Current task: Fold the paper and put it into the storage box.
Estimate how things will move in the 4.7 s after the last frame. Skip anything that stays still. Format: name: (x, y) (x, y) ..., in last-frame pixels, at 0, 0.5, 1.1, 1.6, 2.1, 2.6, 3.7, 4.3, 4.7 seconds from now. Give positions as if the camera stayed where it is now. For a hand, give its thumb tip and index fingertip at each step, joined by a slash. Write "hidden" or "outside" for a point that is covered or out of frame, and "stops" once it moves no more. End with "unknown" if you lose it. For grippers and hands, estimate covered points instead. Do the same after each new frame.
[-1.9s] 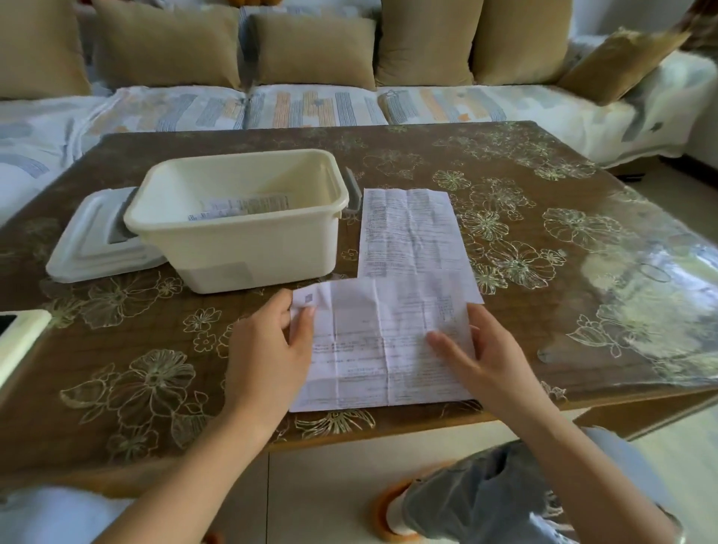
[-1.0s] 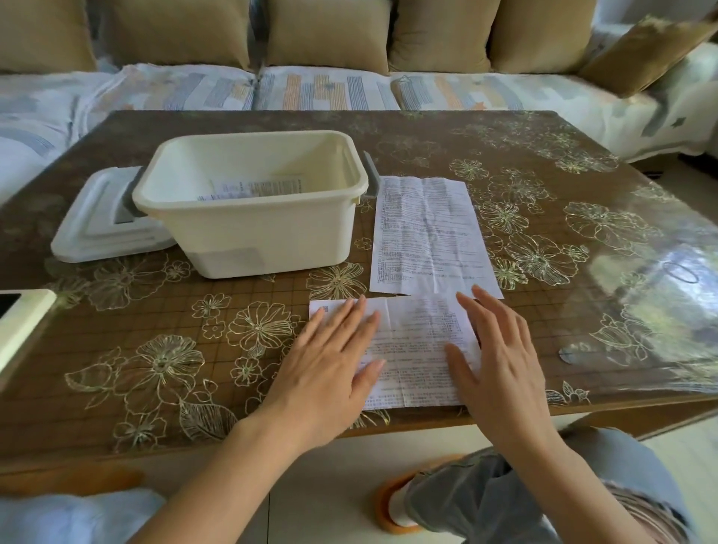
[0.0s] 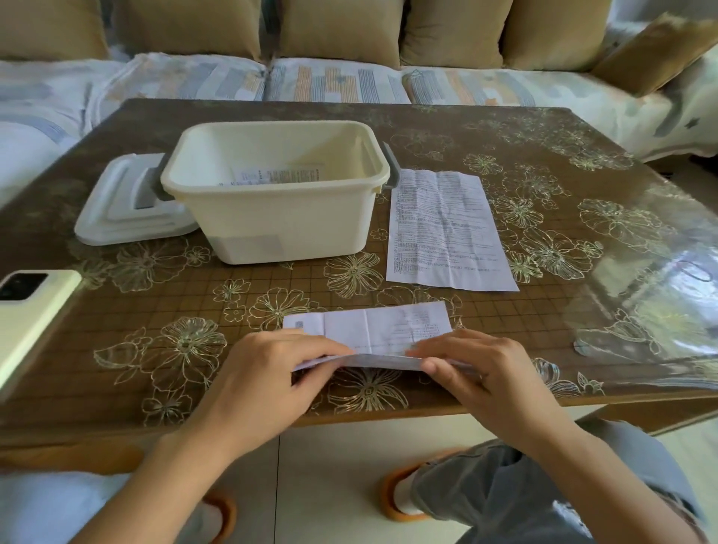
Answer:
white printed paper sheet: (370, 339) (353, 342) (345, 347) (343, 338) (329, 330) (326, 321) (321, 316) (320, 314) (323, 338)
left hand: (341, 357)/(354, 350) (311, 347)/(298, 316) (301, 350)/(317, 340) (341, 368)/(347, 367) (291, 336)/(298, 329) (296, 357)/(292, 357) (306, 339)/(321, 324) (312, 336)/(318, 330) (308, 342)/(300, 302)
right hand: (424, 353)/(410, 347) (393, 326)/(413, 296) (380, 342)/(367, 326) (353, 379)/(354, 336) (378, 385)/(352, 343) (354, 340)/(356, 320) (341, 348)/(333, 334) (344, 321)/(346, 327) (344, 335)/(345, 308)

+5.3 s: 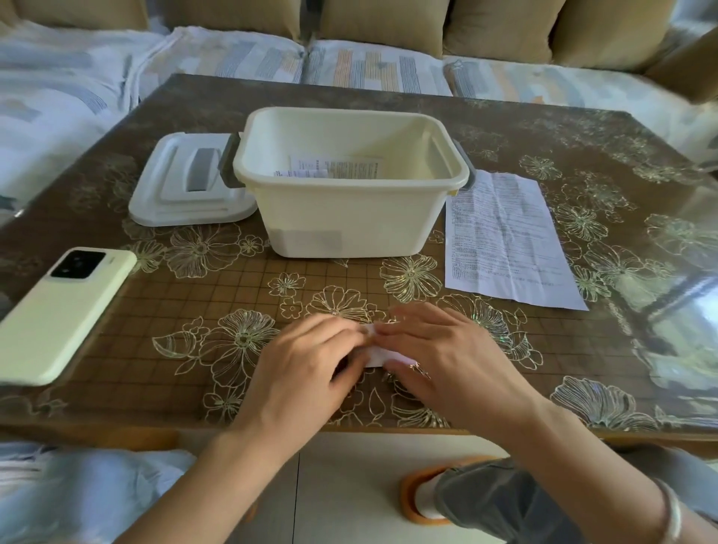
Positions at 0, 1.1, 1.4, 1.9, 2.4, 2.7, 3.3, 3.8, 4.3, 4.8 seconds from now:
white printed paper sheet: (379, 352) (349, 162) (341, 167) (322, 170) (312, 167) hidden hidden hidden hidden hidden
white printed paper sheet: (508, 238) (508, 238) (508, 238) (508, 238) (508, 238) (508, 238) (502, 240) (486, 268) (479, 302) (473, 310)
left hand: (367, 352)/(368, 340) (312, 173)/(314, 176) (316, 184)/(312, 189) (314, 149)/(300, 161) (284, 125)/(302, 133) (345, 135)/(361, 141) (442, 257)/(453, 260) (479, 329)/(489, 308) (446, 341)/(460, 323) (445, 349)/(460, 326)
right hand: (390, 359)/(370, 342) (379, 144)/(371, 145) (372, 148)/(365, 150) (335, 159)/(323, 169) (335, 153)/(311, 158) (436, 104)/(414, 101) (482, 295)/(486, 282) (520, 319)/(524, 325) (590, 344)/(557, 302) (532, 365)/(511, 330)

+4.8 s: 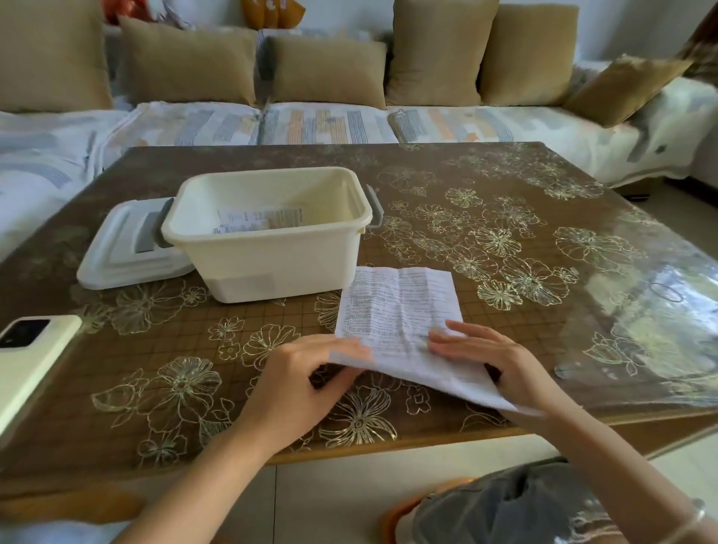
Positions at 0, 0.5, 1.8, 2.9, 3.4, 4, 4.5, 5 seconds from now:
white printed paper sheet: (404, 331) (407, 329) (371, 357) (348, 366) (347, 362) (330, 358) (339, 351) (332, 352)
left hand: (361, 369)/(373, 346) (368, 377)/(372, 342) (305, 396)/(352, 355) (308, 375)/(302, 362) (303, 369)/(287, 318) (343, 399)/(335, 391) (303, 386)/(311, 371) (310, 365)/(303, 365)
right hand: (453, 375)/(427, 345) (456, 368)/(440, 344) (411, 377)/(413, 317) (391, 368)/(412, 312) (384, 362)/(392, 320) (373, 351)/(343, 347) (400, 388)/(357, 372) (351, 356)/(361, 346)

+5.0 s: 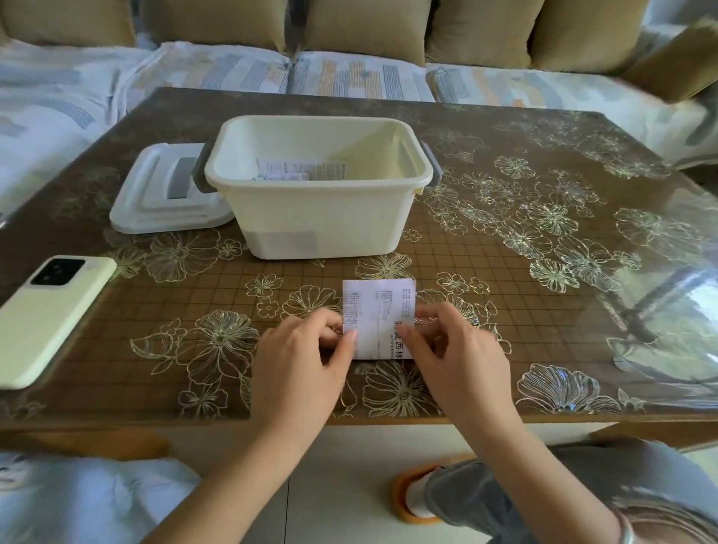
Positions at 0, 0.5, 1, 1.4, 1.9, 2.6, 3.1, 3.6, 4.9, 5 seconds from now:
white printed paper sheet: (378, 319) (377, 320) (381, 327) (375, 322) (368, 336) (366, 334) (362, 335) (355, 335) (320, 147) (315, 144)
left hand: (356, 330)/(347, 329) (353, 336)/(335, 301) (365, 326)/(376, 312) (335, 336)/(372, 309) (357, 352)/(350, 349) (352, 336)/(339, 294) (356, 325)/(347, 303) (345, 347)/(346, 335) (286, 148)/(299, 154) (277, 157)/(286, 166)
right hand: (398, 325)/(408, 315) (398, 326)/(412, 308) (384, 339)/(381, 301) (388, 349)/(390, 334) (393, 344)/(395, 345) (386, 329)/(385, 313) (391, 343)/(374, 331) (376, 345)/(365, 332) (354, 140)/(347, 146) (349, 140)/(343, 145)

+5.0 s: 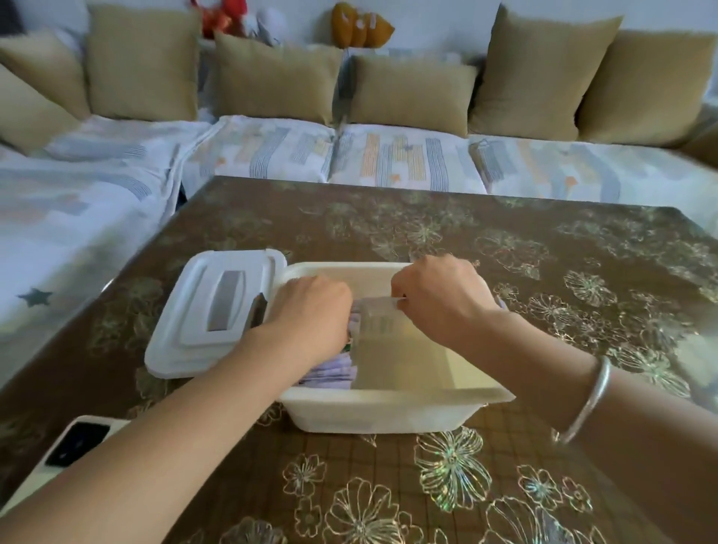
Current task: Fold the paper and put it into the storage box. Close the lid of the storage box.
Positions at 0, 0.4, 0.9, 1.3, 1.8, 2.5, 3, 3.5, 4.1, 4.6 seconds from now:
white printed paper sheet: (376, 305) (371, 313) (341, 321) (332, 324) (324, 327) (324, 327) hidden hidden hidden hidden
white box lid with gray handle: (218, 308) (218, 308) (218, 308) (218, 308) (227, 307) (214, 279) (333, 283) (391, 311) (386, 320) (386, 320)
left hand: (330, 310)/(339, 318) (324, 326)/(335, 331) (273, 260)/(309, 258) (227, 347)/(209, 312) (228, 323)/(153, 326) (175, 282)/(165, 294) (270, 265)/(277, 251) (346, 261)/(337, 244) (289, 318)/(275, 303) (275, 312)/(272, 279)
right hand: (412, 289)/(403, 290) (401, 298)/(398, 296) (379, 304)/(367, 315) (392, 305)/(381, 311) (367, 326)/(358, 319) (377, 314)/(361, 312) (489, 244)/(501, 226) (495, 310)/(496, 273) (489, 326)/(516, 290) (485, 322)/(500, 288)

